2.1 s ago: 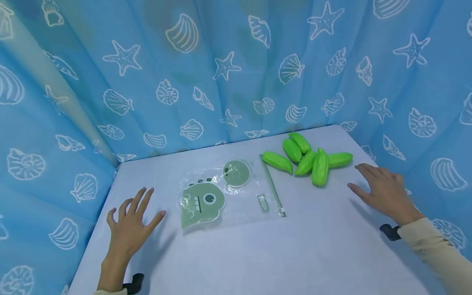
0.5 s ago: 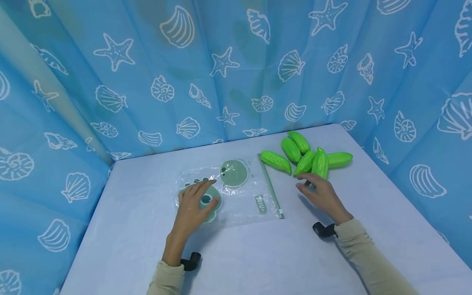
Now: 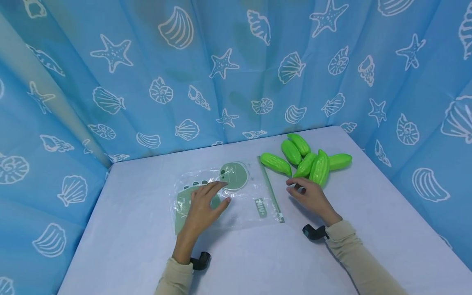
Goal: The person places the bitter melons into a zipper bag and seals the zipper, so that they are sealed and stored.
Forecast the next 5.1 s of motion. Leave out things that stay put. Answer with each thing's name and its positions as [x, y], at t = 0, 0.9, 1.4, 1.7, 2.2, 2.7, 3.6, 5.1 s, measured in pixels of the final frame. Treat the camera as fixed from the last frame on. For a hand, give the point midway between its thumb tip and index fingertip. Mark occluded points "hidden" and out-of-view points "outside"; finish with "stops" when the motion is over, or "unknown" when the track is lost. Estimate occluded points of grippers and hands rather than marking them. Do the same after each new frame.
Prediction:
clear zipper bag with green dinosaur print: [227, 198] [227, 198] [226, 197] [226, 196] [226, 196] [226, 196] [225, 195] [215, 195]
left hand: [233, 190] [256, 182] [257, 183] [262, 182] [269, 183] [271, 183] [257, 182] [252, 180]
right hand: [289, 184] [274, 181] [271, 185] [271, 186] [271, 186] [271, 187] [271, 187] [283, 165]

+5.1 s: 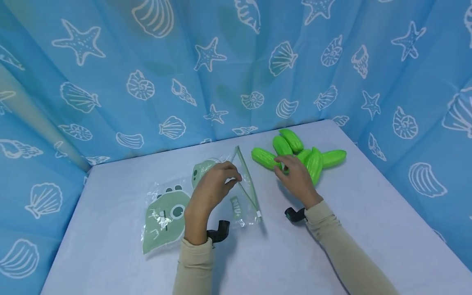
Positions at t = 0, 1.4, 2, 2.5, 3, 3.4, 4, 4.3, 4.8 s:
green bitter melon: [266, 159] [265, 155] [255, 165] [249, 172] [243, 179] [242, 185] [243, 189] stops
right hand: [276, 164] [274, 157] [263, 166] [255, 172] [248, 178] [244, 182] [271, 158] [286, 151] [307, 145]

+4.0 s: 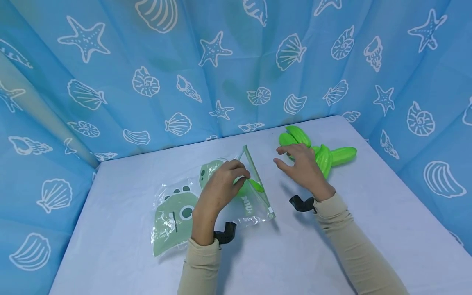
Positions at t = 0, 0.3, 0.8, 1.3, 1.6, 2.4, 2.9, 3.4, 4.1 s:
green bitter melon: [323, 162] [323, 162] [323, 162] [323, 162] [321, 167] [321, 170] [312, 165] [299, 162] [279, 163]
right hand: [277, 156] [294, 148] [315, 143] [326, 147] [325, 150] [320, 152] [314, 147] [301, 148] [289, 151]

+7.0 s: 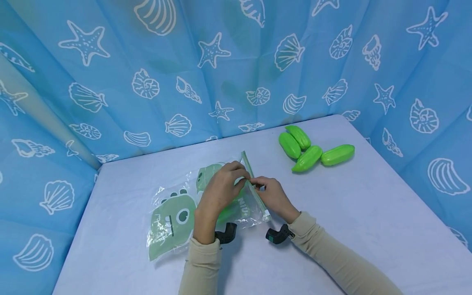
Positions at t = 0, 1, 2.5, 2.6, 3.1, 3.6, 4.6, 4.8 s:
green bitter melon: [240, 190] [232, 201] stops
green bitter melon: [338, 155] [338, 155] [337, 154] [337, 154] [338, 156] [339, 152] [302, 153] [299, 153]
right hand: [251, 183] [279, 158] [341, 152] [340, 152] [340, 155] [339, 152] [305, 154] [302, 154]

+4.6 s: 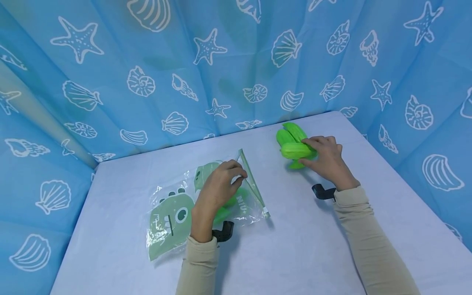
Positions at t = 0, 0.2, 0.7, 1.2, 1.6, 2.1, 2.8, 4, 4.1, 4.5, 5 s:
green bitter melon: [299, 151] [296, 150] [281, 160] [264, 172] [259, 178] [257, 181] [251, 186] [246, 193] stops
right hand: [302, 151] [299, 151] [284, 160] [269, 171] [262, 178] [258, 181] [252, 184] [247, 190] [250, 187] [271, 168] [295, 154]

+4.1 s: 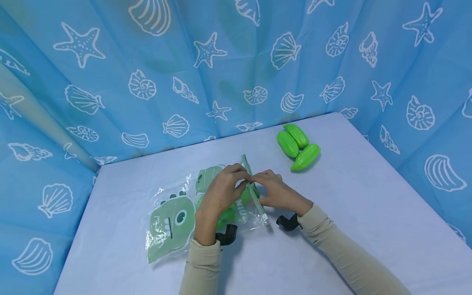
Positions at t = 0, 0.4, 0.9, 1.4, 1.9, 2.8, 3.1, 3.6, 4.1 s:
green bitter melon: [306, 157] [306, 157] [306, 157] [300, 159] [300, 159] [293, 166] [285, 166] [267, 174] [259, 178]
right hand: [251, 189] [272, 170] [296, 156] [305, 156] [306, 157] [302, 162] [295, 163] [279, 172] [270, 177]

